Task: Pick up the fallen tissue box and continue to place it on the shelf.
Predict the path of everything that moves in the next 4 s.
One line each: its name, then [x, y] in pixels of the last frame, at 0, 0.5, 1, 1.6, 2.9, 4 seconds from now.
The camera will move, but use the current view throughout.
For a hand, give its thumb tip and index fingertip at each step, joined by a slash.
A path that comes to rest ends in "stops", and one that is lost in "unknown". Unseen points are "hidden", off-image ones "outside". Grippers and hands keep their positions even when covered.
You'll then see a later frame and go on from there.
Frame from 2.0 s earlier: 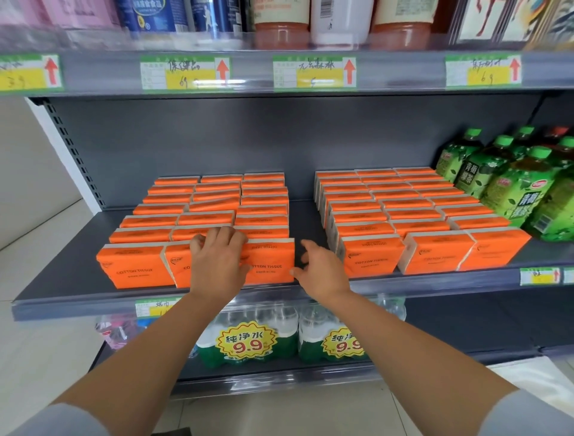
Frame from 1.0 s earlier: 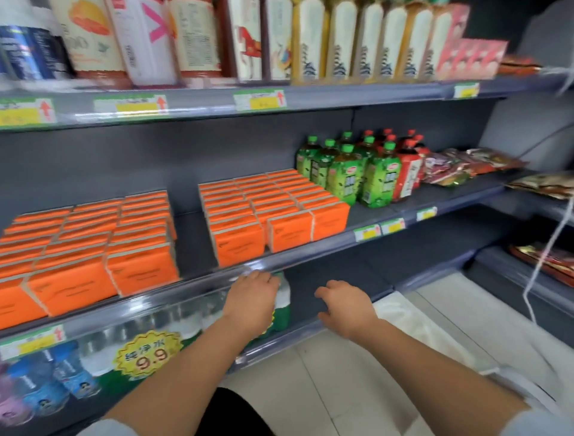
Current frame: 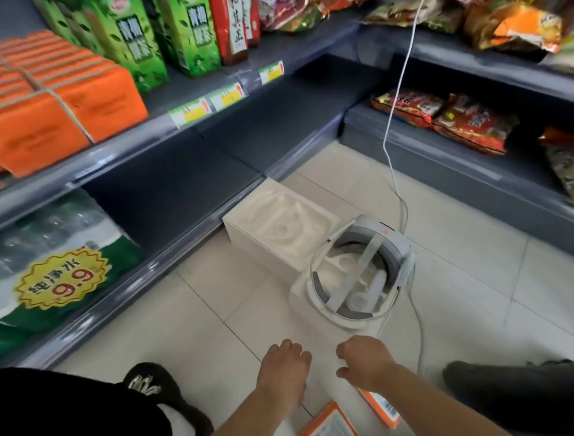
orange tissue pack: [329, 425] [329, 425] [307, 394] [266, 347] [231, 332] outside
orange tissue pack: [381, 405] [381, 405] [371, 373] [325, 385] [270, 307] outside
left hand: [301, 376]/[299, 357] [339, 393]/[333, 395] [323, 428]/[335, 417] [272, 410]/[286, 365] [233, 337]/[218, 316] outside
right hand: [338, 367]/[343, 353] [367, 392]/[363, 361] [355, 397]/[344, 360] [320, 404]/[318, 366] [270, 329]/[272, 304] [44, 235]/[52, 212]

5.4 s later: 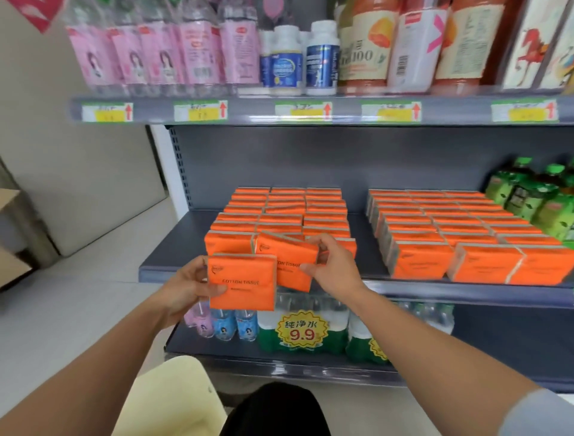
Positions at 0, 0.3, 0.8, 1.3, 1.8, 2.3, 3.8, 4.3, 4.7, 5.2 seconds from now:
orange tissue pack: [242, 281] [217, 264] [214, 256] [217, 255] [218, 255] [229, 252] [233, 254] stops
orange tissue pack: [286, 261] [272, 258] [273, 254] [276, 255] stops
left hand: [231, 295]/[228, 267] [207, 278]/[201, 245] [202, 267]/[194, 241] [207, 265]/[199, 240] [206, 265]/[199, 239] [211, 258]/[214, 229] [233, 260]/[222, 226] [235, 259]/[225, 223] [234, 259]/[223, 220] [234, 262]/[230, 222]
right hand: [299, 266]/[305, 244] [283, 258]/[284, 239] [286, 248]/[287, 234] [294, 251]/[293, 239] [294, 256]/[289, 243] [285, 261]/[285, 243] [289, 259]/[284, 244] [288, 257]/[283, 244] [291, 263]/[284, 248] [304, 265]/[297, 241]

